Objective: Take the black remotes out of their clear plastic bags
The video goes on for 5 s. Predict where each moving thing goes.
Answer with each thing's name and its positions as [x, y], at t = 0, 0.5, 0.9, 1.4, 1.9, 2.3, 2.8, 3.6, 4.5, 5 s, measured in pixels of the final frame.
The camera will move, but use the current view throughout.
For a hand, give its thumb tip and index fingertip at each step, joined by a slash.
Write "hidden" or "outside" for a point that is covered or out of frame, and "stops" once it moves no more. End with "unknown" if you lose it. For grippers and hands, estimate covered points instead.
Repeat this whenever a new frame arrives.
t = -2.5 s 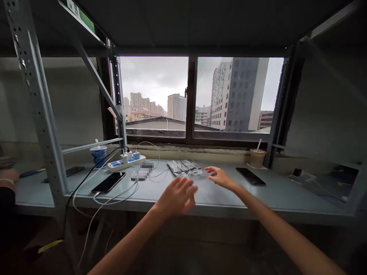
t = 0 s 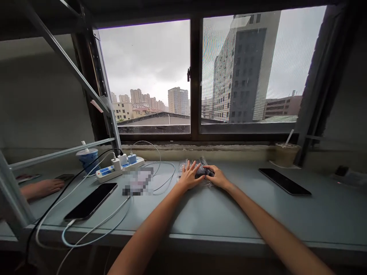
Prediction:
black remote control: [204, 172] [203, 168] [192, 168] [190, 167] stops
clear plastic bag: [205, 174] [207, 167] [202, 161] [199, 165] [197, 169] [197, 169] [196, 167] [194, 167] [196, 168] [196, 169]
left hand: [205, 176]/[200, 164] [199, 174]/[197, 167] [196, 171]/[189, 156] [187, 169]/[189, 166] [190, 175]/[189, 170] [190, 177]/[189, 172] [190, 171]/[188, 167] [192, 172]/[188, 166] [194, 173]/[192, 166] [193, 174]/[191, 167]
right hand: [207, 176]/[203, 167] [213, 166]/[211, 163] [217, 160]/[215, 157] [225, 159]/[218, 159] [216, 164]/[213, 164] [216, 165]/[213, 165] [214, 163]/[212, 164] [213, 163]/[206, 166] [208, 167]/[209, 168] [206, 169]/[205, 167]

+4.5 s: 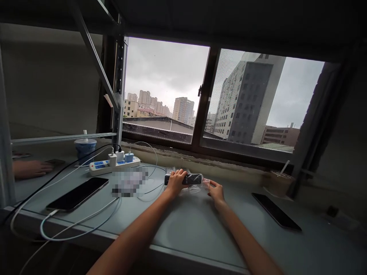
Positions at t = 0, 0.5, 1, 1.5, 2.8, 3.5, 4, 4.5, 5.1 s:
black remote control: [184, 180] [183, 180] [183, 181] [186, 179] [185, 178] [217, 181] [213, 181] [212, 181] [215, 183]
clear plastic bag: [192, 180] [191, 181] [189, 182] [191, 180] [192, 180] [187, 172] [195, 212] stops
left hand: [188, 185]/[187, 177] [187, 186]/[187, 178] [188, 186]/[186, 178] [191, 185]/[189, 176] [185, 184]/[189, 175] [179, 170]/[181, 164] [196, 198]/[208, 188] [204, 212]/[196, 209] [189, 187]/[187, 189]
right hand: [203, 181]/[204, 182] [201, 183]/[200, 180] [203, 185]/[198, 181] [204, 180]/[202, 180] [200, 182]/[200, 184] [234, 179]/[227, 179] [220, 180]/[222, 178] [217, 191]/[216, 185] [199, 191]/[196, 189]

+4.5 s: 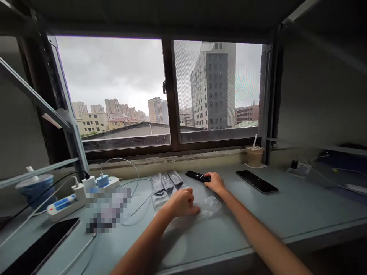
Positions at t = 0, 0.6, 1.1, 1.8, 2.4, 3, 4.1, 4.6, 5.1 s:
black remote control: [175, 180] [175, 180] [178, 181] [178, 183] [177, 184] [180, 185] [182, 184] [183, 187] [185, 179]
clear plastic bag: [177, 181] [177, 183] [181, 185] [181, 185] [181, 186] [184, 187] [185, 185] [187, 188] [188, 179]
left hand: [197, 211]/[189, 210] [178, 191]/[176, 193] [180, 185]/[178, 190] [186, 188]/[181, 191] [183, 186]/[183, 190] [182, 183]/[182, 188] [183, 191]/[188, 186] [180, 192]/[187, 190] [180, 190]/[184, 185]
right hand: [206, 183]/[204, 178] [188, 191]/[186, 189] [189, 183]/[189, 186] [187, 182]/[188, 183] [186, 187]/[183, 190] [184, 191]/[185, 190] [191, 185]/[194, 188] [189, 188]/[193, 191] [195, 181]/[193, 178]

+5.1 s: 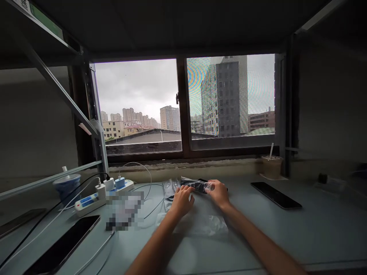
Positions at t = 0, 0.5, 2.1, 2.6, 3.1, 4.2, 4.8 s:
black remote control: [197, 186] [194, 183] [191, 184] [199, 179] hidden [204, 191] [203, 190]
clear plastic bag: [200, 186] [198, 180] [193, 183] [190, 182] [181, 164] [193, 219] [193, 219]
left hand: [191, 197]/[196, 191] [191, 197]/[191, 177] [181, 189]/[186, 180] [177, 186]/[180, 181] [173, 177]/[176, 178] [200, 196]/[190, 201] [198, 209]/[193, 209]
right hand: [206, 189]/[205, 186] [209, 176]/[207, 172] [203, 184]/[201, 183] [217, 172]/[214, 174] unknown

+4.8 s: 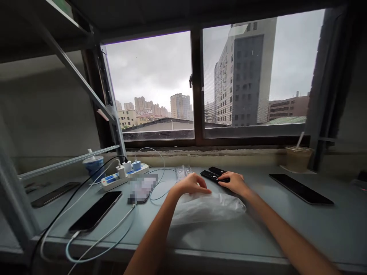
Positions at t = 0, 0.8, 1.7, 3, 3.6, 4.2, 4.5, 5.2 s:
black remote control: [215, 177] [228, 176] [233, 176] stops
clear plastic bag: [186, 172] [186, 172] [186, 172] [194, 181] [199, 182] [195, 179] [201, 182] [208, 182]
left hand: [211, 193]/[205, 194] [195, 167]/[199, 171] [183, 158]/[177, 170] [203, 191]/[197, 184] [202, 175]/[201, 178] [209, 176]/[209, 179] [194, 187]/[198, 177] [208, 184]/[209, 186]
right hand: [219, 181]/[217, 180] [229, 177]/[227, 174] [220, 163]/[216, 168] [221, 169]/[219, 171] [207, 182]/[204, 182] [204, 187]/[202, 191] [206, 187]/[203, 184] [209, 183]/[210, 185]

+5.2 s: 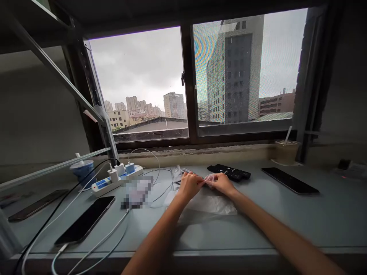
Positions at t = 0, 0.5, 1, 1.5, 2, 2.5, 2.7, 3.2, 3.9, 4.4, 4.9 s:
black remote control: [194, 179] [196, 179] [196, 179] [198, 175] [200, 171] [197, 173] [198, 172] [190, 172] [208, 166] [224, 166] [216, 173]
clear plastic bag: [204, 180] [202, 179] [202, 180] [202, 175] [204, 170] [204, 171] [204, 171] [194, 172] [192, 170] [189, 162] [191, 167]
left hand: [204, 182]/[205, 184] [198, 185]/[201, 181] [198, 187]/[204, 185] [200, 184]/[202, 176] [197, 183]/[197, 167] [199, 181]/[199, 168] [198, 178]/[200, 167] [191, 175]/[197, 163] [180, 172]/[182, 169] [176, 167]/[176, 160] [181, 169]/[180, 162]
right hand: [205, 181]/[206, 183] [209, 178]/[211, 182] [206, 182]/[211, 184] [211, 178]/[209, 174] [210, 171]/[208, 170] [208, 171]/[204, 167] [208, 170]/[205, 167] [203, 174]/[201, 175] [223, 160]/[221, 162] [237, 160]/[235, 157] [216, 177]/[219, 171]

